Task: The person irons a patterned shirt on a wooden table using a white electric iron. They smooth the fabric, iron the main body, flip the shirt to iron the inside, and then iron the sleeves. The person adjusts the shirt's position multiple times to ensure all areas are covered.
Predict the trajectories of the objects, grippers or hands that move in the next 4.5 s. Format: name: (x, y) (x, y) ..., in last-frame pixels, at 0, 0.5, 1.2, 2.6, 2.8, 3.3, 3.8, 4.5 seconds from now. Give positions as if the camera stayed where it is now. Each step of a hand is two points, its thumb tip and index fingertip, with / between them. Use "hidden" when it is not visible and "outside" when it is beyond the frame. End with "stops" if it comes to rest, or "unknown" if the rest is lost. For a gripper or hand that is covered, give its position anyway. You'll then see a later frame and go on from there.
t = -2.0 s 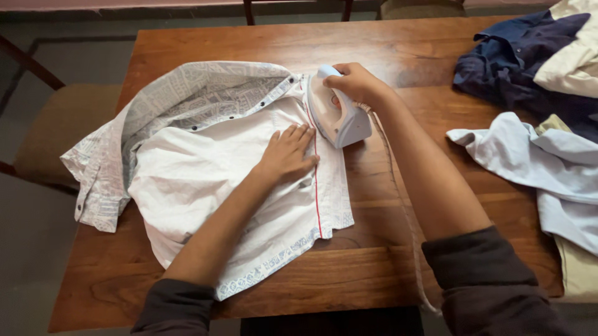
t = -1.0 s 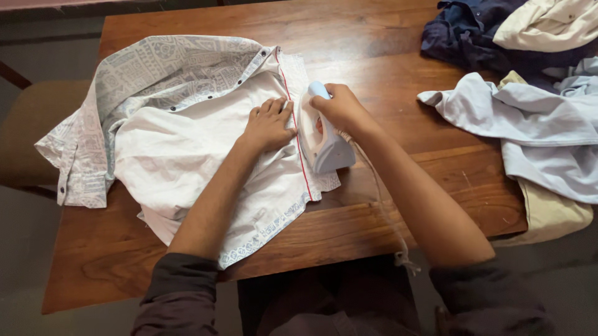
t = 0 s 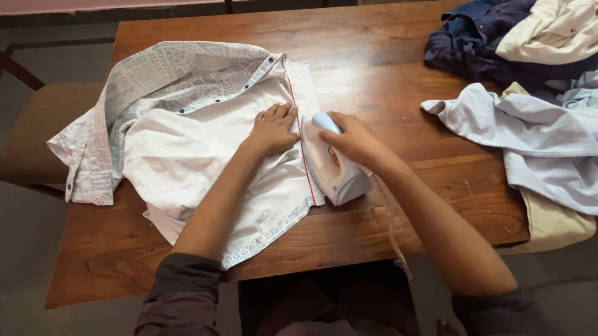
white and blue electric iron: (334, 161) (331, 125) (319, 96) (341, 65) (350, 53) (387, 36) (399, 59) (401, 64)
left hand: (298, 136)/(294, 107) (298, 138)/(292, 106) (298, 140)/(292, 107) (297, 139)/(292, 109) (297, 140)/(293, 109) (298, 141)/(294, 109) (300, 141)/(305, 108) (336, 169)/(329, 143)
right hand: (320, 134)/(319, 120) (319, 103)/(315, 95) (311, 75)/(309, 67) (337, 44)/(338, 33) (351, 38)/(353, 21) (388, 49)/(417, 20) (390, 89)/(424, 61) (388, 93)/(421, 73)

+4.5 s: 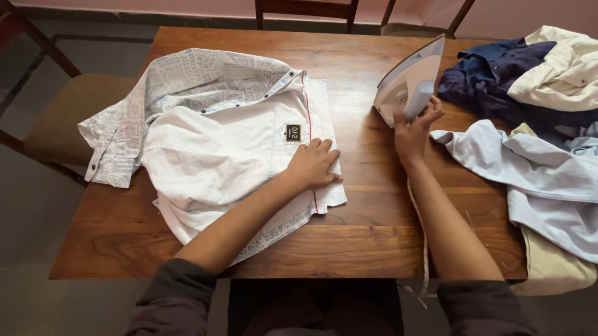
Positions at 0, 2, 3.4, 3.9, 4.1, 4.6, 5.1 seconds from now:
white patterned shirt: (219, 147) (208, 73) (184, 90) (207, 111) (208, 122) (208, 144) (204, 149)
right hand: (396, 113)/(429, 97) (259, 121)/(266, 92) (416, 168)/(373, 149) (391, 153)/(364, 127) (377, 155)/(359, 136) (363, 160)/(360, 157) (357, 155)/(355, 155)

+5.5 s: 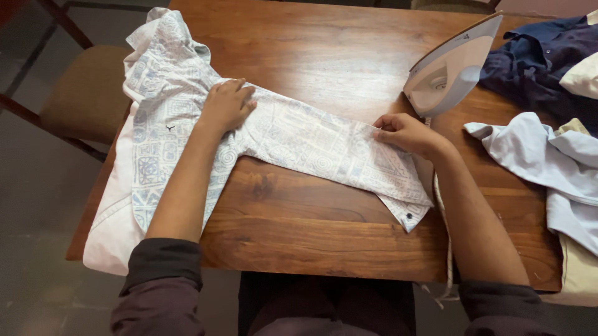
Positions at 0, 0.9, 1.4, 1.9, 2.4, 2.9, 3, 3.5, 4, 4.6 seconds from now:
white and blue electric iron: (448, 71) (448, 71) (448, 71) (460, 75) (466, 79) (460, 78) (451, 73) (414, 72) (381, 112) (369, 134)
white patterned shirt: (210, 129) (191, 123) (189, 122) (181, 126) stops
left hand: (254, 103)/(252, 89) (224, 96)/(223, 82) (220, 94)/(219, 81) (220, 95)/(219, 80) (224, 117)/(226, 100) (230, 138)/(228, 121) (231, 140)/(229, 119) (231, 140)/(227, 116) (222, 126)/(217, 105) (220, 129)/(214, 106)
right hand: (375, 137)/(372, 135) (412, 127)/(394, 129) (409, 154)/(407, 145) (440, 142)/(446, 143) (468, 108)/(505, 85) (460, 97)/(483, 89) (455, 93)/(474, 86) (425, 81)/(443, 64) (387, 110)/(391, 89) (376, 129)/(375, 106)

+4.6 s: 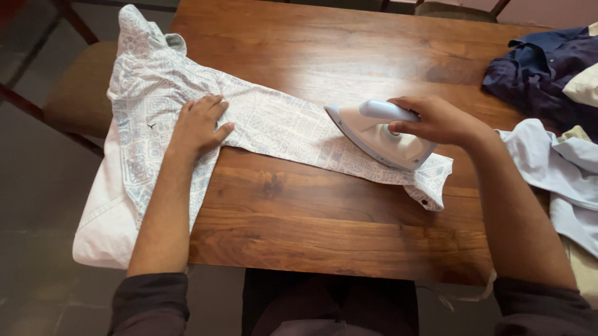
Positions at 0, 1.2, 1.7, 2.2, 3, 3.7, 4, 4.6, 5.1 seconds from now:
white and blue electric iron: (383, 134) (379, 151) (369, 149) (356, 149) (368, 164) (386, 170) (396, 173) (425, 178) (434, 175)
left hand: (231, 126)/(226, 103) (221, 121)/(218, 103) (219, 122)/(218, 105) (218, 123)/(217, 105) (217, 121)/(218, 105) (218, 121)/(217, 105) (218, 122)/(217, 106) (218, 122)/(218, 105) (303, 142)/(310, 122)
right hand: (390, 130)/(388, 107) (384, 149)/(369, 124) (369, 146)/(358, 123) (354, 146)/(343, 120) (373, 163)/(358, 141) (386, 170)/(375, 145) (395, 172)/(386, 148) (422, 174)/(421, 148) (433, 160)/(440, 148)

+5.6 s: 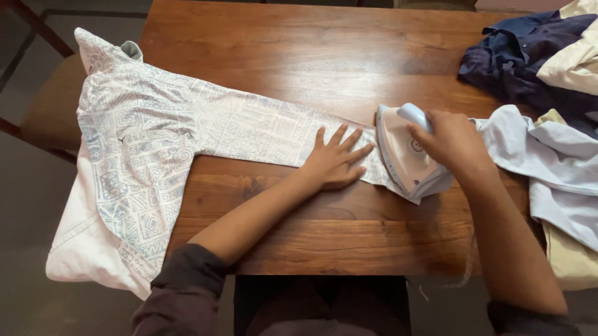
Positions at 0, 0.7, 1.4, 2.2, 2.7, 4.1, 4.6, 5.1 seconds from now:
white and blue electric iron: (411, 152) (418, 109) (284, 111) (253, 110) (247, 106) (233, 94) (230, 90) (229, 87)
white patterned shirt: (168, 135) (195, 124) (190, 120) stops
left hand: (365, 171)/(371, 144) (385, 111)/(385, 92) (222, 112)/(207, 86) (220, 114)/(204, 88) (210, 109)/(199, 85) stops
right hand: (410, 128)/(424, 127) (417, 86)/(432, 86) (278, 89)/(285, 75) (235, 91)/(240, 77) (230, 84)/(239, 79) (216, 69)/(224, 65) (214, 65)/(223, 61) (211, 61)/(222, 58)

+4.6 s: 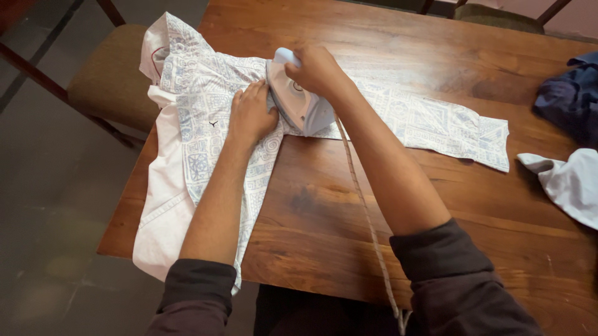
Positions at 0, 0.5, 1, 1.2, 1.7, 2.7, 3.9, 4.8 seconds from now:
white and blue electric iron: (299, 93) (298, 90) (297, 90) (298, 95) (300, 100) (311, 123) (303, 105) (309, 115)
right hand: (289, 66)/(298, 63) (287, 61)/(296, 60) (287, 64)/(294, 62) (288, 68)/(295, 66) (289, 74)/(299, 73) (300, 98)/(311, 97) (293, 79)/(300, 76) (297, 91)/(308, 88)

